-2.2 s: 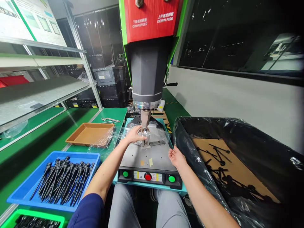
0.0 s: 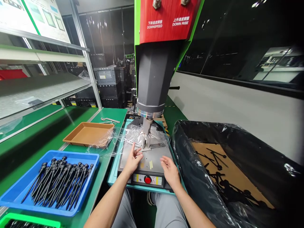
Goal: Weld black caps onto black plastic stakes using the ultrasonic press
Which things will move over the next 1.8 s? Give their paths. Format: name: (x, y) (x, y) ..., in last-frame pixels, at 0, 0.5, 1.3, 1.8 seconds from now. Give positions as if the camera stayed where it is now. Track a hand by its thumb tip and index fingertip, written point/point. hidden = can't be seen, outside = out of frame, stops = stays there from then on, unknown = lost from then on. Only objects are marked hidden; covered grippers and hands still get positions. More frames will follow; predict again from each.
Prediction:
black plastic stake: hidden (145, 141) (148, 146) (148, 164)
left hand: (142, 154)/(134, 143) (142, 146)/(138, 137) (142, 145)/(138, 137) (146, 172)/(147, 169)
right hand: (162, 161)/(162, 157) (150, 142)/(151, 138) (151, 141)/(150, 138) (158, 158)/(153, 152)

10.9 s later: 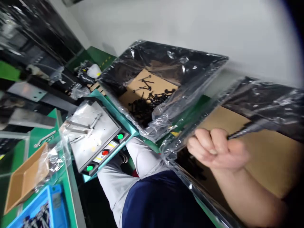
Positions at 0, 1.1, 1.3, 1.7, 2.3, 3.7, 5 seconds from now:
black plastic stake: (240, 133) (96, 180) (82, 184) (83, 180) (86, 180) (86, 181) (84, 128)
small black cap: hidden (67, 191) (63, 189) (66, 184) (67, 185) (74, 182) (76, 118)
clear plastic film: (78, 122) (78, 122) (78, 122) (78, 122) (78, 122) (78, 122) (77, 128)

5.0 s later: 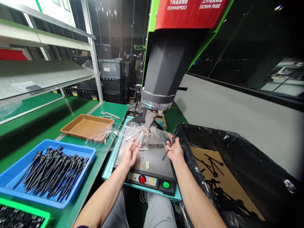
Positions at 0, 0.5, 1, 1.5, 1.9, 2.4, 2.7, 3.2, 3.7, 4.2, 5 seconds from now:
black plastic stake: (168, 149) (151, 165) (149, 140) (145, 137) (145, 138) (145, 138) (146, 137) (146, 137) (146, 137) hidden hidden
small black cap: (173, 139) (162, 136) (151, 132) (146, 130) (146, 131) (147, 131) (147, 131) (147, 131) hidden hidden hidden
left hand: (133, 142)/(134, 139) (137, 142)/(137, 137) (136, 136)/(137, 132) (135, 135)/(136, 131) (135, 136)/(136, 132) (135, 137)/(136, 133) (136, 138)/(137, 134) (136, 139)/(137, 135) (132, 145)/(133, 144) (120, 172)/(115, 163) (117, 169)/(115, 163)
right hand: (176, 136)/(170, 136) (149, 150)/(148, 149) (148, 134)/(148, 131) (145, 132)/(146, 129) (146, 131)/(145, 130) (149, 132)/(149, 128) (155, 131)/(156, 127) (155, 142)/(153, 139) (160, 160)/(157, 158) (166, 183)/(175, 174) (166, 184)/(175, 175)

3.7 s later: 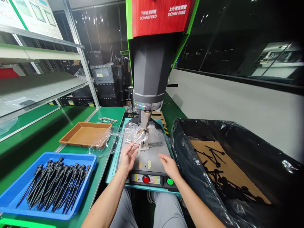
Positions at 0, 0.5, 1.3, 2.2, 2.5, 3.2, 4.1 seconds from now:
black plastic stake: (144, 137) hidden hidden (141, 142) (142, 140) (144, 152) (141, 173)
small black cap: hidden hidden hidden hidden hidden (150, 146) (143, 160)
clear plastic film: (139, 134) (139, 134) (139, 134) (137, 135) (136, 134) (134, 135) (135, 140)
left hand: (131, 147)/(132, 147) (123, 176)/(118, 168) (120, 173)/(117, 168) (142, 147)/(136, 136) (142, 146)/(136, 134) (141, 147)/(135, 137) (143, 179)/(148, 184)
right hand: (161, 159)/(158, 157) (169, 181)/(178, 170) (170, 182)/(178, 171) (143, 148)/(141, 145) (146, 136)/(147, 133) (150, 147)/(149, 143) (141, 172)/(138, 172)

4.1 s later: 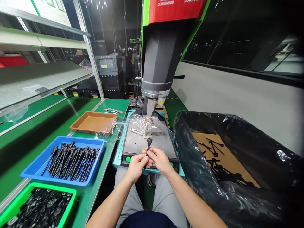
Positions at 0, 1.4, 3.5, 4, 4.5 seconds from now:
black plastic stake: (148, 149) (139, 156) hidden hidden hidden
small black cap: (150, 141) (140, 147) hidden hidden hidden
left hand: (149, 156)/(153, 162) (142, 166)/(142, 165) (61, 216)/(66, 205) (74, 202)/(76, 194) (122, 176)/(124, 174)
right hand: (147, 151)/(144, 152) (136, 158)/(139, 160) unknown

